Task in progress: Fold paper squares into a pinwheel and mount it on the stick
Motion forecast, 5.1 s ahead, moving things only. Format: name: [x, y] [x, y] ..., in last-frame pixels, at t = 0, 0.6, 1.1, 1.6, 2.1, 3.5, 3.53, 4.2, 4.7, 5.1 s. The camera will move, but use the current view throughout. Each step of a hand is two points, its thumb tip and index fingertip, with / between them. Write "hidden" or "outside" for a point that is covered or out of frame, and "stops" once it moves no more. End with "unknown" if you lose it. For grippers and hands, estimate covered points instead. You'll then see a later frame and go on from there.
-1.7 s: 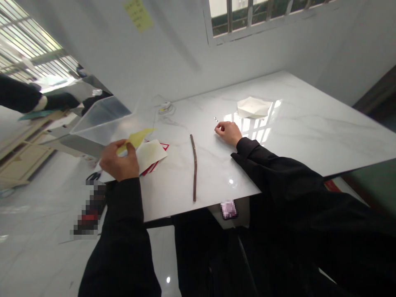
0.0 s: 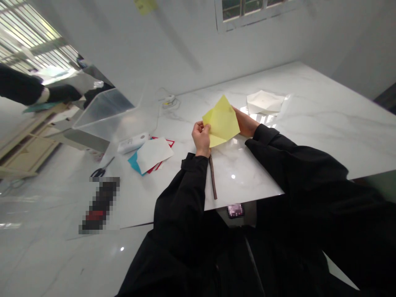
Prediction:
yellow paper square: [222, 122] [212, 116] [214, 121] [217, 123] [213, 122] [212, 126] [212, 125] [215, 126] stops
left hand: [210, 124]/[206, 124] [199, 119]/[195, 120] [205, 119]/[199, 123] [205, 114]/[212, 116] [211, 123]/[209, 119] [214, 124]/[211, 122] [214, 124]/[211, 122] [216, 123]/[214, 121] [207, 116]/[205, 121] [205, 117]/[201, 120]
right hand: [227, 105]/[216, 118] [225, 111]/[221, 119] [220, 120]/[218, 121] [217, 123]/[216, 123] [215, 121]/[215, 124] [214, 124]/[214, 127] [214, 124]/[214, 127] [214, 124]/[214, 126] [214, 127]/[215, 128] [214, 128]/[215, 128]

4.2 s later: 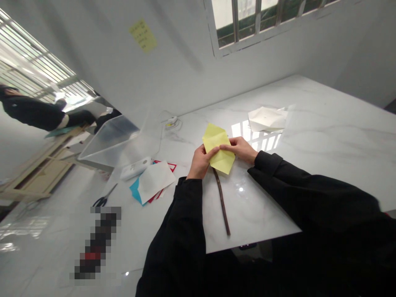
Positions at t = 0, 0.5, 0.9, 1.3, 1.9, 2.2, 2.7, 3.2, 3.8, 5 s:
left hand: [220, 147]/[218, 143] [210, 140]/[209, 144] [208, 141]/[204, 143] [208, 144]/[205, 143] [218, 147]/[213, 143] [218, 148]/[214, 144] [218, 150]/[214, 144] [215, 148]/[211, 143] [216, 147]/[212, 144] [215, 144]/[216, 144]

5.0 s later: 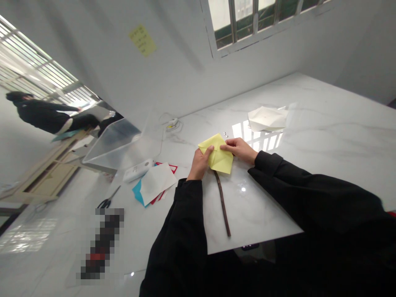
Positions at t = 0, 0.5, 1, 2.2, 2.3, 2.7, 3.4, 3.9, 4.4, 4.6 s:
yellow paper square: [217, 153] [219, 156] [222, 154] [223, 154] [223, 154] [222, 155] [223, 152] [227, 143] [224, 142] [222, 144]
left hand: [215, 145]/[216, 145] [218, 147]/[219, 146] [220, 149]/[220, 149] [222, 150]/[221, 147] [221, 149]/[220, 147] [219, 146]/[219, 145] [216, 143]/[217, 146] [222, 154]/[219, 147] [221, 149]/[214, 141] [223, 150]/[208, 136]
right hand: [218, 148]/[224, 152] [218, 148]/[219, 151] [220, 144]/[221, 146] [219, 147]/[220, 148] [219, 147]/[220, 148] [218, 148]/[219, 148] [218, 145]/[220, 147] [226, 135]/[225, 138] [223, 140]/[222, 141] [221, 142]/[221, 143]

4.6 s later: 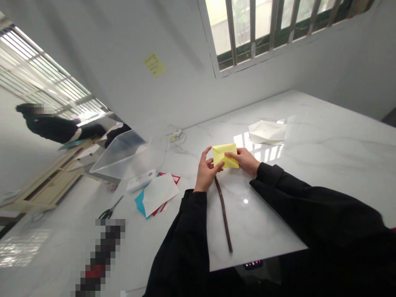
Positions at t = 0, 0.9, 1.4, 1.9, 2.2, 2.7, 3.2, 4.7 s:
yellow paper square: [225, 156] [216, 157] [209, 156] [205, 155] [206, 157] [208, 158] [215, 158] [223, 160]
small metal pin: hidden hidden hidden hidden hidden [229, 149] [233, 154] [224, 160]
left hand: [225, 162]/[212, 148] [218, 158]/[216, 157] [211, 155]/[210, 154] [206, 155]/[204, 155] [208, 158]/[206, 158] [209, 158]/[208, 159] [216, 159]/[214, 158] [224, 158]/[225, 158]
right hand: [224, 154]/[223, 155] [220, 163]/[221, 164] [220, 161]/[226, 165] [232, 154]/[233, 153] [232, 154]/[232, 151] [230, 148]/[231, 149] [232, 156]/[234, 156] [226, 160]/[226, 161]

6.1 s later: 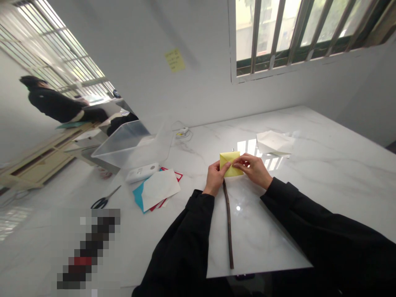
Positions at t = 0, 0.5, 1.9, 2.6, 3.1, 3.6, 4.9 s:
right hand: [233, 164]/[233, 165] [233, 164]/[234, 165] [233, 163]/[236, 156] [232, 162]/[234, 160] [232, 164]/[235, 162] [232, 164]/[234, 162] [233, 163]/[234, 158]

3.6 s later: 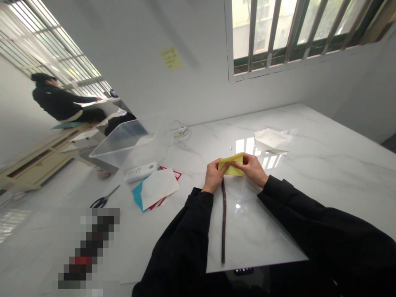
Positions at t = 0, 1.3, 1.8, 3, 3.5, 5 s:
brown wooden stick: [225, 218] [225, 218] [225, 218] [210, 194] stops
left hand: [232, 162]/[231, 164] [232, 161]/[230, 158] [221, 154]/[224, 157] [227, 163]/[227, 158] [226, 164]/[228, 158] [228, 166]/[228, 162]

